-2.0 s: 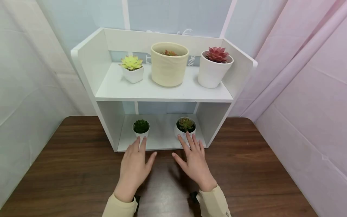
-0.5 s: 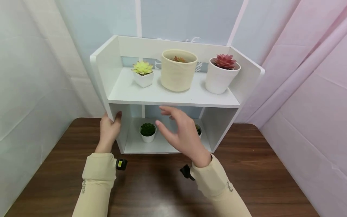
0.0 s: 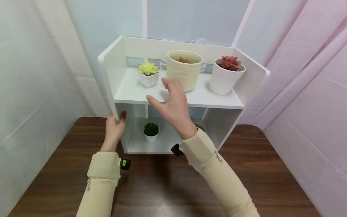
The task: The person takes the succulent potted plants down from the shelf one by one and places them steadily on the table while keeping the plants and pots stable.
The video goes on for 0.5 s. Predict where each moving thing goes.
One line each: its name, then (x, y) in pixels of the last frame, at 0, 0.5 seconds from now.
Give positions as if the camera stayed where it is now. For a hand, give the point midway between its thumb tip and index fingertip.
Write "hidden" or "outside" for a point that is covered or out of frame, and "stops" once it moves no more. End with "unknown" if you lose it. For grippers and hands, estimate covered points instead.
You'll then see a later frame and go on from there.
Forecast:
right hand: (157, 88) (149, 79)

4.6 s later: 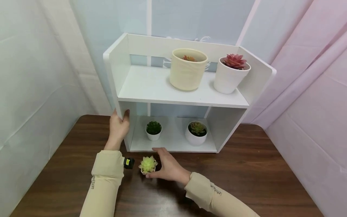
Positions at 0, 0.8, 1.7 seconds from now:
right hand: (150, 162) (194, 90) (193, 66)

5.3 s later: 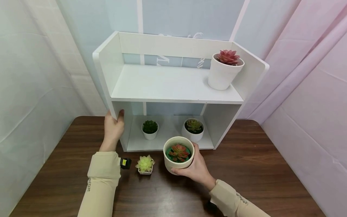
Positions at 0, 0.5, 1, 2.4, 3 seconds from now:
right hand: (181, 156) (180, 158) (180, 159) (224, 95) (231, 72)

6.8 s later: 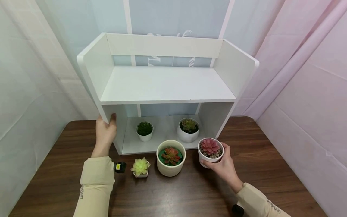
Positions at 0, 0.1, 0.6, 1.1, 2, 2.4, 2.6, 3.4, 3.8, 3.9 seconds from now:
red succulent in tall white pot: (210, 152) (210, 152) (211, 154) (212, 155) (202, 162) stops
right hand: (214, 153) (214, 154) (216, 156) (217, 158) (221, 156) (204, 142) (189, 134) (147, 125) (144, 126) (143, 127)

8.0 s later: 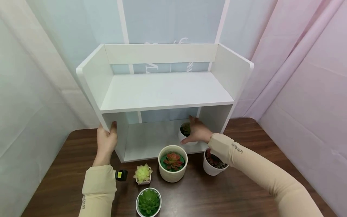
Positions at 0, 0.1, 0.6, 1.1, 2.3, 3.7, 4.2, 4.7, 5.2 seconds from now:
olive-green succulent in wide round white pot: (187, 133) (187, 133) (188, 133) (188, 132) (200, 147) (206, 195) stops
right hand: (188, 128) (187, 129) (188, 128) (188, 125) (202, 145) (208, 195) (208, 195) (207, 195) (206, 190)

